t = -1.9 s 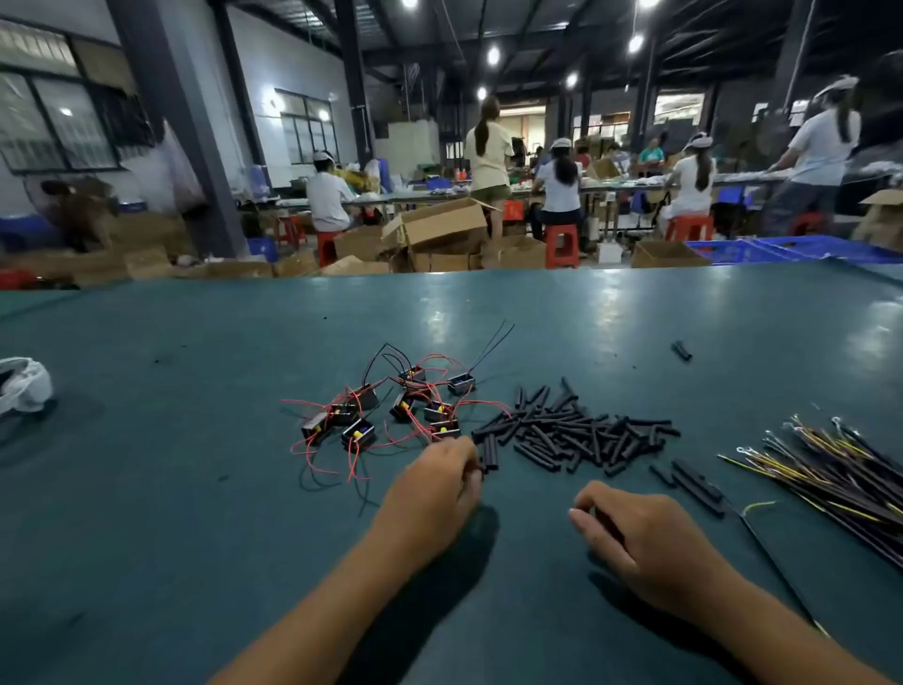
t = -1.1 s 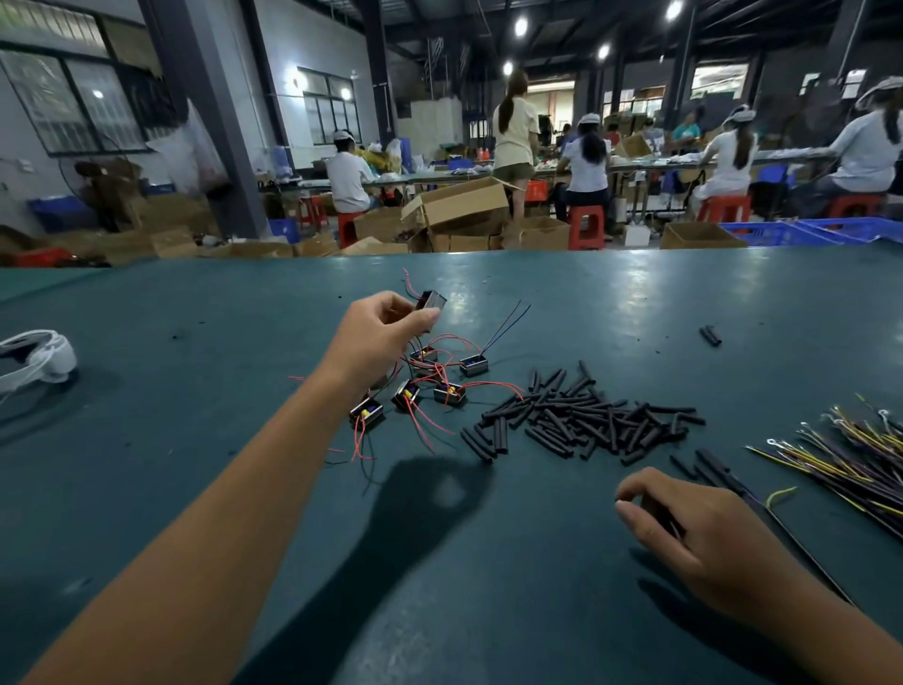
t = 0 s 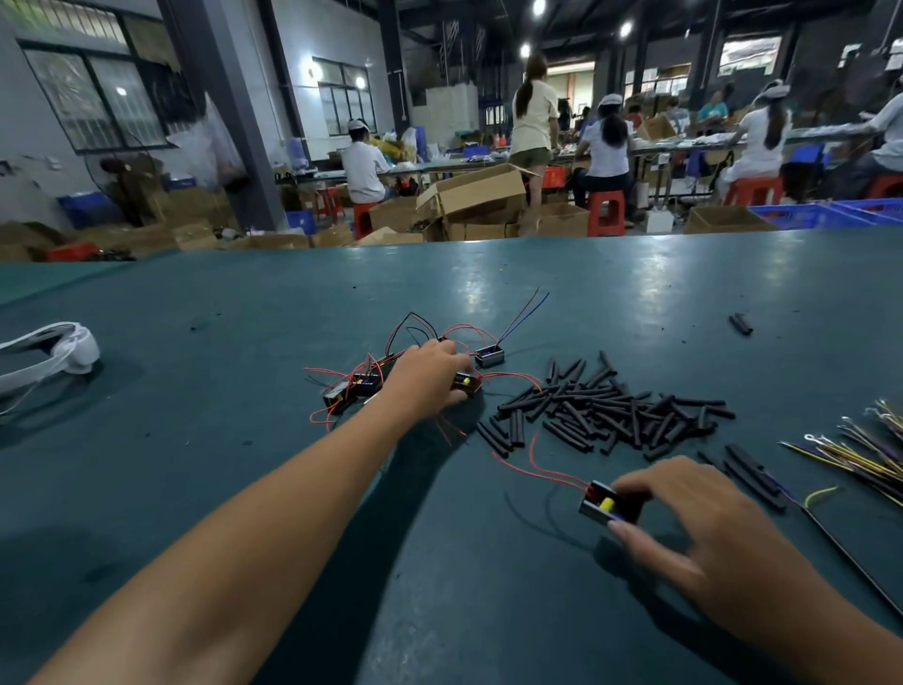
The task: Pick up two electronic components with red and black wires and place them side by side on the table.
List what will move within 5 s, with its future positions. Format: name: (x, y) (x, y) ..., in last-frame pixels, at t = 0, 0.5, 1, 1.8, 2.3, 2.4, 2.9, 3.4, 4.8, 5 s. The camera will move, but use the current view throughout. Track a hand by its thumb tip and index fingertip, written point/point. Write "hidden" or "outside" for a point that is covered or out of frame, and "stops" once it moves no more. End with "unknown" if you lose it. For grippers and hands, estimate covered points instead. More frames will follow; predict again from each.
black component with red and black wires: (607, 504) (624, 486) (639, 526) (663, 559) (611, 604) (618, 593) (735, 362) hidden (717, 375) (717, 375)
black component with red and black wires: (466, 383) (470, 324) (463, 417) (489, 574) (593, 629) (608, 623) (733, 385) hidden (712, 387) (712, 387)
black component with red and black wires: (425, 399) (425, 399) (425, 399) (425, 399) (425, 399) (425, 399) (431, 356) (435, 331) (395, 447) (409, 433)
black component with red and black wires: (436, 349) (436, 349) (436, 349) (436, 349) (436, 349) (436, 349) (436, 349) hidden (439, 391) (446, 356)
left hand: (466, 393)/(470, 366) (473, 327)/(464, 330) (495, 425)/(485, 417) (479, 536)/(479, 526) (548, 583)/(559, 587) (530, 539)/(527, 550) (445, 378)/(435, 377) (441, 319)/(447, 325) (410, 442)/(423, 452) (418, 431)/(429, 435)
right hand: (617, 527)/(615, 503) (635, 509)/(629, 486) (649, 544)/(641, 523) (620, 572)/(639, 555) (561, 651)/(583, 580) (586, 638)/(598, 583) (723, 380)/(738, 351) (648, 344)/(656, 317) (435, 370)/(435, 380) (442, 345)/(448, 350)

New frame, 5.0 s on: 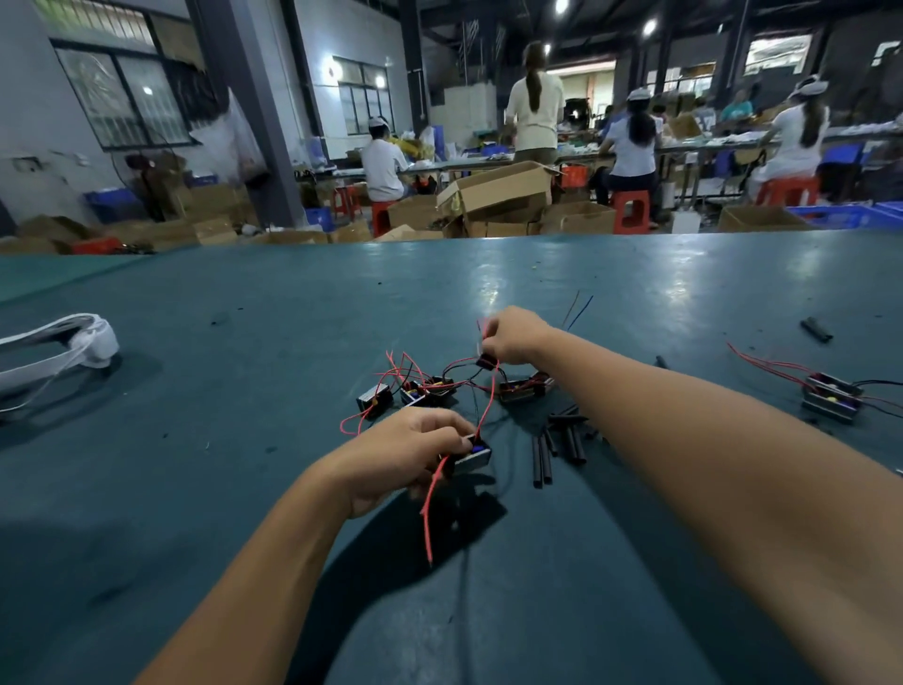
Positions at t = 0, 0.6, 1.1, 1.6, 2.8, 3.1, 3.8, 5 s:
black component with red and black wires: (470, 456) (480, 430) (425, 415) (426, 425) (425, 462) (439, 453) (422, 459) (418, 472)
black component with red and black wires: (487, 360) (505, 289) (488, 331) (488, 399) (523, 373) (537, 383) (521, 376) (553, 344)
black component with red and black wires: (439, 390) (439, 390) (439, 390) (439, 390) (458, 404) (463, 405) (459, 389) (506, 364)
left hand: (463, 446)/(476, 451) (474, 416)/(480, 418) (430, 408)/(444, 402) (425, 416)/(432, 415) (466, 414)/(449, 413) (454, 385)/(463, 401) (437, 384)/(432, 414) (460, 400)/(453, 410)
right hand: (483, 348)/(489, 353) (513, 274)/(516, 292) (498, 331)/(500, 335) (461, 370)/(472, 376) (475, 338)/(481, 342) (492, 329)/(499, 340) (493, 314)/(494, 326) (520, 268)/(521, 279)

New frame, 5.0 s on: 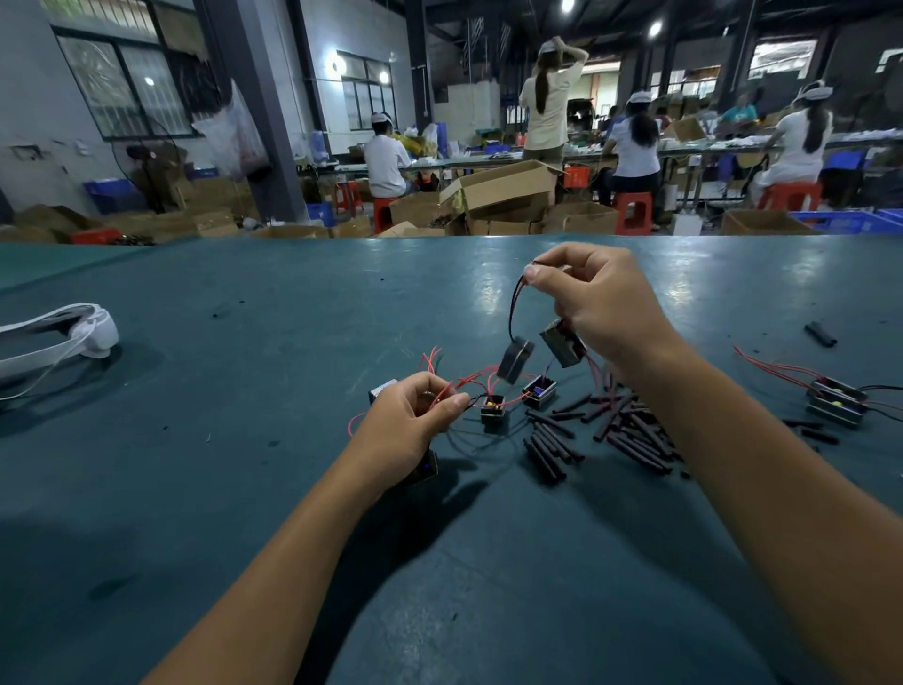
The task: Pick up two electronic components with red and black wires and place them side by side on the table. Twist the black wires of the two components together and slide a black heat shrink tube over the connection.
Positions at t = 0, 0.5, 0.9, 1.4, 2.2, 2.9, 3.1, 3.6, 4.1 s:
black component with red and black wires: (562, 342) (646, 315) (739, 571) outside (830, 663) (838, 655) (826, 652) (822, 680) (825, 675)
black component with red and black wires: (515, 360) (601, 326) (676, 603) (657, 655) (600, 636) (601, 638) (598, 636) (595, 630) (593, 629)
left hand: (465, 397)/(458, 406) (461, 397)/(448, 407) (464, 390)/(438, 406) outside/(693, 623) (692, 599)/(671, 549) (692, 560)/(673, 579) (677, 545)/(664, 566) (657, 520)/(660, 540) (643, 504)/(642, 526)
right hand: (528, 266)/(530, 276) (645, 203)/(648, 216) (653, 498)/(661, 506) outside/(717, 638) (789, 632)/(782, 594) (755, 626)/(751, 598) (738, 631)/(730, 593) (749, 666)/(759, 661) outside/(762, 666)

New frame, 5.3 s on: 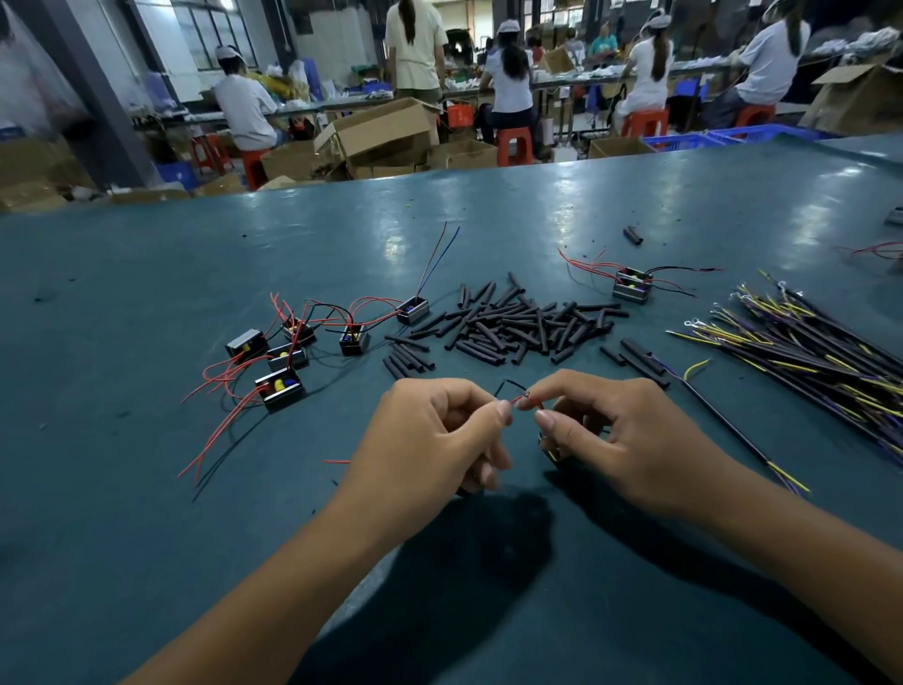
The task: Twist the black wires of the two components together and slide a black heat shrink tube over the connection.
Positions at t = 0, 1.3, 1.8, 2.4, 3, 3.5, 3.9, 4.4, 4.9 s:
black component with red and black wires: (557, 446) (569, 451) (557, 463) (534, 478) (538, 475) (536, 479) (547, 479) (537, 489) (540, 493)
left hand: (497, 403)/(502, 436) (538, 418)/(532, 423) (538, 426)/(543, 438) (534, 420)/(533, 440) (544, 426)/(544, 438) (548, 433)/(547, 448) (542, 435)/(542, 440) (551, 430)/(549, 448) (549, 438)/(546, 448)
right hand: (535, 417)/(521, 412) (558, 401)/(551, 380) (552, 424)/(554, 419) (560, 415)/(561, 413) (568, 419)/(565, 418) (572, 427)/(570, 431) (562, 436)/(580, 452) (578, 417)/(583, 429) (571, 443)/(582, 461)

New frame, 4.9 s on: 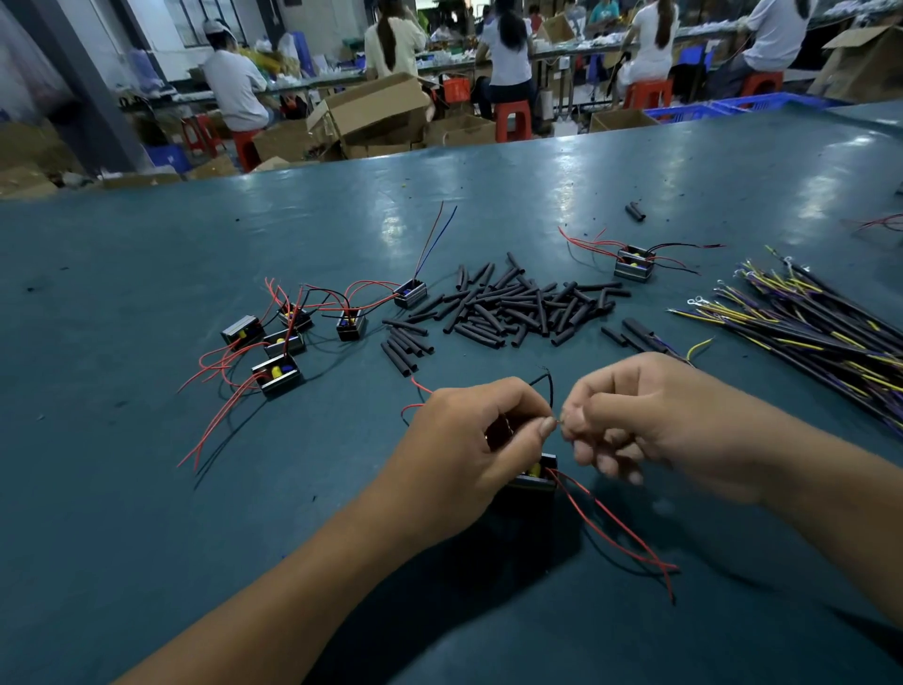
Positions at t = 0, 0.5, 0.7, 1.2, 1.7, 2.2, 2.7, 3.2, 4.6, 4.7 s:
black component with red and black wires: (532, 475) (515, 468) (515, 467) (513, 470) (511, 467) (512, 465) (511, 466) (514, 466) (516, 482) (517, 481)
left hand: (541, 420)/(538, 430) (538, 408)/(542, 416) (538, 409)/(542, 417) (537, 405)/(537, 421) (520, 398)/(505, 410) (515, 380)/(483, 379) (531, 394)/(528, 388) (537, 400)/(536, 399) (545, 413)/(544, 421) (547, 415)/(546, 422)
right hand: (564, 425)/(573, 442) (562, 412)/(565, 418) (567, 410)/(567, 420) (558, 410)/(557, 406) (554, 376)/(538, 368) (520, 414)/(514, 412) (558, 371)/(535, 354) (559, 377)/(549, 338) (573, 385)/(572, 388) (573, 388)/(570, 389)

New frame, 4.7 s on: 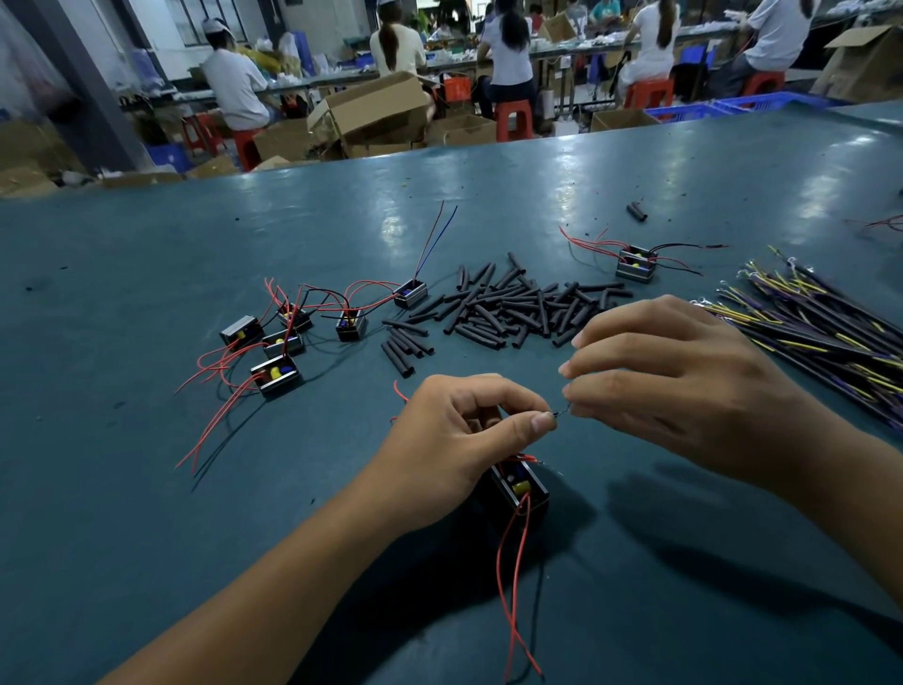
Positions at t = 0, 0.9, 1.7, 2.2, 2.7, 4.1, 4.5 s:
right hand: (577, 390)/(573, 391) (577, 401)/(565, 387) (558, 419)/(574, 427) (581, 402)/(574, 393) (563, 394)/(575, 397) (578, 394)/(573, 395) (569, 407)/(579, 411)

